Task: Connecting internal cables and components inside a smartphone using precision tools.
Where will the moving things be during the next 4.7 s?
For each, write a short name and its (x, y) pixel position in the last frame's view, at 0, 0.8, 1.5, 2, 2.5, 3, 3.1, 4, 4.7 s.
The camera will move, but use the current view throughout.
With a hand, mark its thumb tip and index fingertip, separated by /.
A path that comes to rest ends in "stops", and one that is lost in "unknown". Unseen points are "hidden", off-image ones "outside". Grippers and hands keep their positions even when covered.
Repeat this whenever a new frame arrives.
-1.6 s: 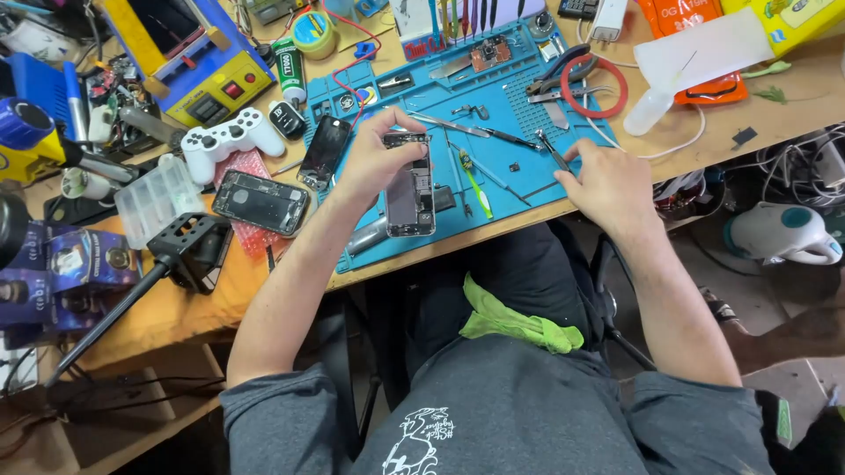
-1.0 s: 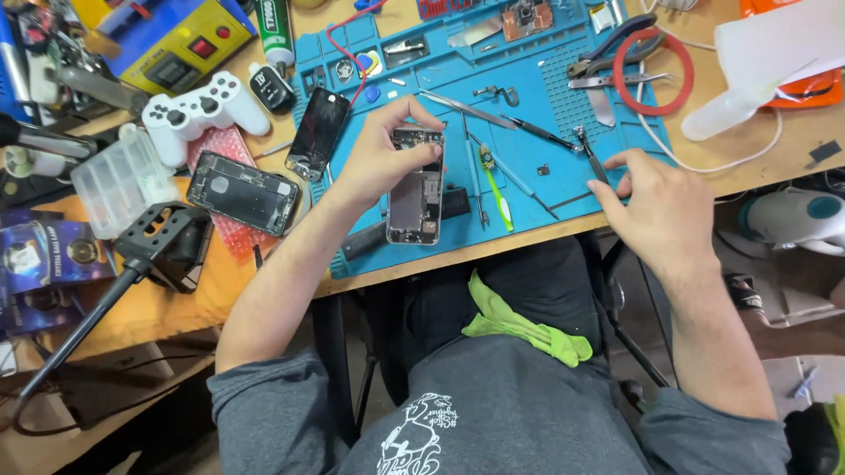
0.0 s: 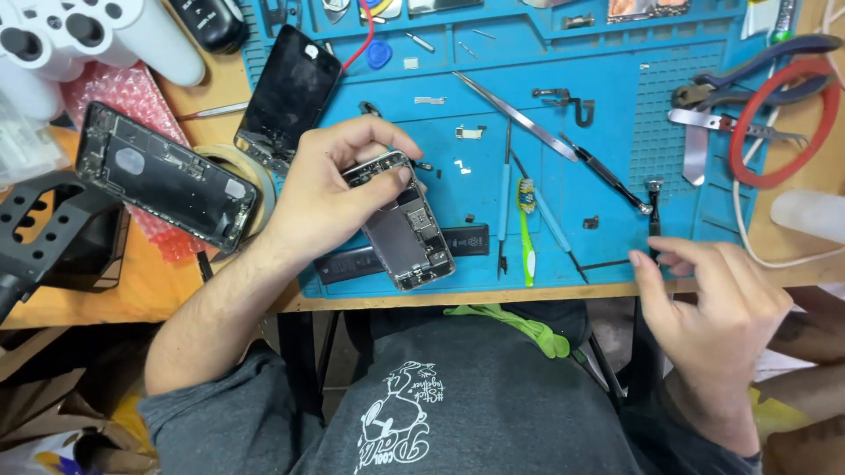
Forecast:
opened silver smartphone chassis: (400, 222) (365, 288) (374, 322) (377, 321) (391, 329) (372, 276) (376, 271) (392, 283) (399, 276)
left hand: (406, 167)/(415, 157) (362, 247)/(359, 237) (362, 284)/(358, 272) (367, 328)/(356, 268) (330, 362)/(305, 299) (386, 314)/(329, 232) (384, 302)/(327, 225) (358, 297)/(299, 231) (356, 287)/(317, 231)
right hand: (637, 241)/(654, 244) (396, 316)/(410, 258) (430, 342)/(442, 287) (443, 333)/(449, 275) (445, 346)/(444, 299) (421, 291)/(428, 235) (422, 288)/(429, 230) (526, 197)/(511, 168) (602, 188)/(612, 180)

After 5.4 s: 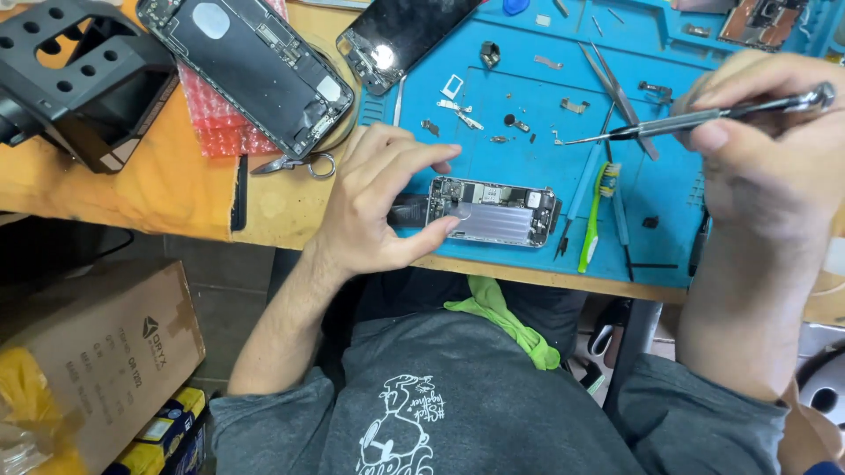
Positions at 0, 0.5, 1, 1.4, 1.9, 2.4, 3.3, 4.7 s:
opened silver smartphone chassis: (491, 212) (483, 190) (476, 209) (479, 201) (480, 198) (480, 201) (473, 202) (450, 218)
black precision screwdriver with silver cap: (700, 117) (660, 69) (619, 79) (585, 86) (549, 95) (556, 93) (537, 131) (467, 178)
left hand: (461, 214)/(453, 153) (440, 189)/(435, 160) (458, 223)/(444, 171) (456, 219)/(446, 168) (456, 218)/(445, 171) (453, 215)/(441, 175) (442, 205)/(430, 180) (415, 195)/(399, 171)
right hand: (658, 126)/(684, 104) (653, 80)/(676, 61) (647, 96)/(640, 62) (578, 84)/(627, 46) (548, 99)/(592, 59) (554, 95)/(601, 55) (541, 130)/(531, 127) (451, 169)/(490, 168)

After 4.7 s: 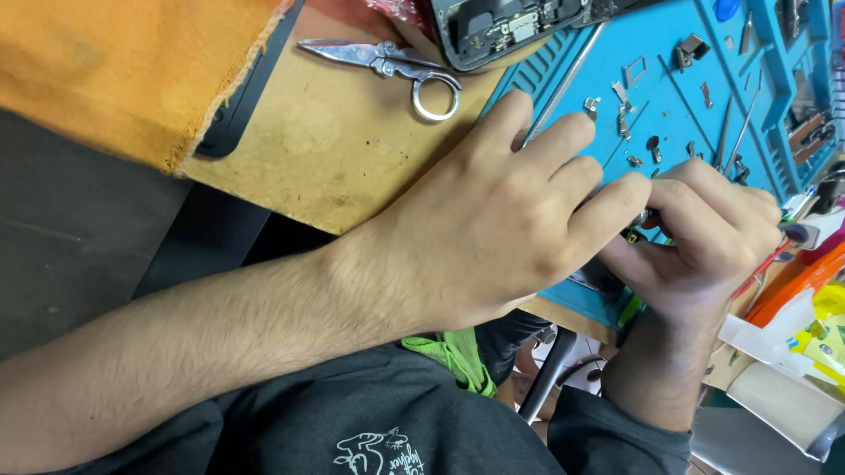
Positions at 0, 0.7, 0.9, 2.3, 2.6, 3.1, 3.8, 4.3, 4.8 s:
opened silver smartphone chassis: (601, 264) (594, 266) (601, 260) (628, 264) (631, 272) (635, 274) (629, 267) (624, 258) (601, 240)
black precision screwdriver with silver cap: (643, 218) (649, 226) (703, 229) (713, 248) hidden hidden hidden hidden hidden
long metal tweezers: (733, 139) (733, 139) (733, 139) (733, 139) (733, 139) (758, 138) outside (811, 243) (730, 241)
left hand: (553, 213)/(609, 182) (541, 217)/(608, 187) (543, 224)/(622, 177) (551, 277)/(634, 185) (555, 281)/(641, 194) (554, 282)/(642, 191) (547, 279)/(635, 186) (545, 279)/(638, 185) (539, 234)/(622, 171)
right hand: (598, 191)/(640, 207) (608, 194)/(636, 204) (664, 189)/(663, 181) (701, 261)/(719, 247) (742, 186)/(765, 179) (754, 155)/(765, 163) outside/(839, 203) (727, 233)/(764, 218) (665, 221)/(734, 241)

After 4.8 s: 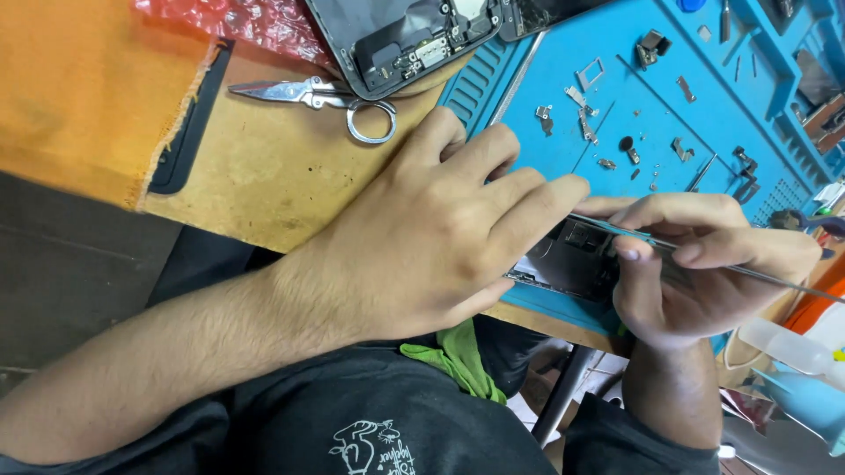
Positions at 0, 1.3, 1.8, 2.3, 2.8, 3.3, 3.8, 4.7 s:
opened silver smartphone chassis: (561, 256) (572, 267) (573, 270) (570, 267) (564, 266) stops
long metal tweezers: (700, 255) (717, 254) (718, 262) (713, 270) (705, 306) (703, 313) stops
left hand: (506, 250)/(570, 187) (556, 221)/(505, 250) (543, 216)/(488, 268) (536, 215)/(481, 270) (521, 201)/(470, 271) stops
right hand: (632, 233)/(705, 254) (684, 254)/(742, 248) (660, 255)/(729, 256) (657, 266)/(727, 263) (637, 287)/(720, 305) (629, 294)/(702, 309) (623, 298)/(675, 312) (632, 290)/(687, 312)

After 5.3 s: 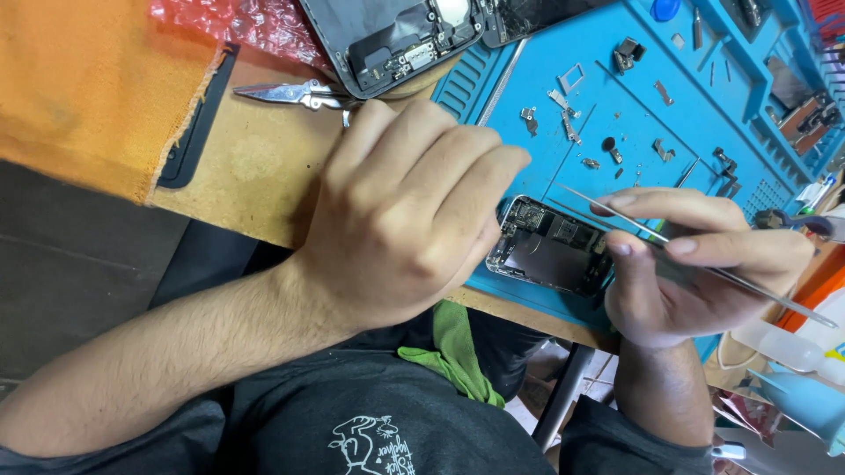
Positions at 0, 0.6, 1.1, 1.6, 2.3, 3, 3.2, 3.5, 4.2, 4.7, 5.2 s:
long metal tweezers: (697, 257) (613, 193) (613, 183) (618, 180) (685, 202) (672, 202) (685, 206) (733, 207) (659, 215) (653, 213) (656, 224)
left hand: (464, 164)/(507, 161) (440, 152)/(477, 154) (415, 164)/(471, 147) (416, 171)/(473, 150) (526, 210)/(529, 206) (539, 231)/(489, 229) (538, 237)/(494, 219) (521, 283)/(515, 167) (515, 270)/(500, 179) stops
right hand: (622, 229)/(686, 242) (572, 182)/(622, 200) (579, 167)/(621, 185) (582, 164)/(624, 182) (664, 198)/(699, 195) (640, 201)/(678, 199) (660, 207)/(702, 196) (753, 216)/(802, 201) (637, 215)/(696, 211) (639, 209)/(699, 209) (632, 224)/(697, 225)

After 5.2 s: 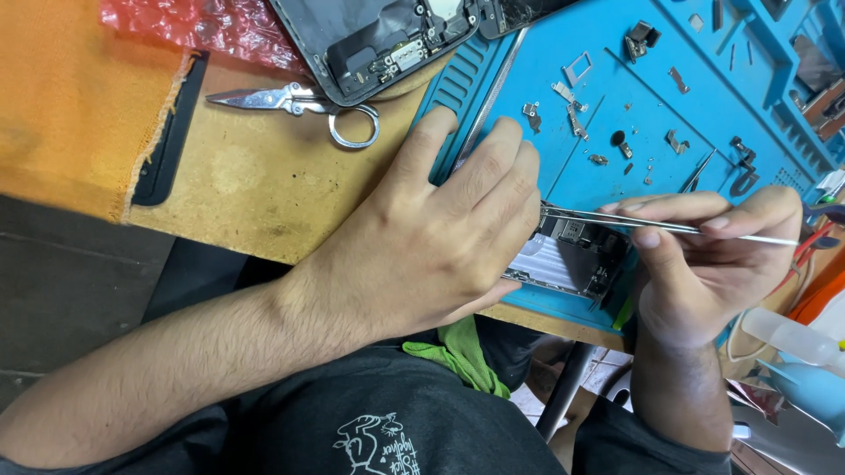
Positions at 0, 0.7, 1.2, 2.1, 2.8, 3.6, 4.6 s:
long metal tweezers: (671, 226) (664, 289) (643, 299) (661, 284) (680, 253) (676, 245) (676, 247)
left hand: (519, 271)/(498, 184) (535, 263)/(496, 189) (526, 241)/(501, 184) (528, 202)/(509, 206) (526, 199)/(515, 199) stops
right hand: (645, 225)/(716, 228) (633, 294)/(697, 318) (615, 310)/(646, 320) (634, 295)/(669, 300) (653, 237)/(728, 268) (648, 231)/(720, 255) (649, 233)/(722, 257)

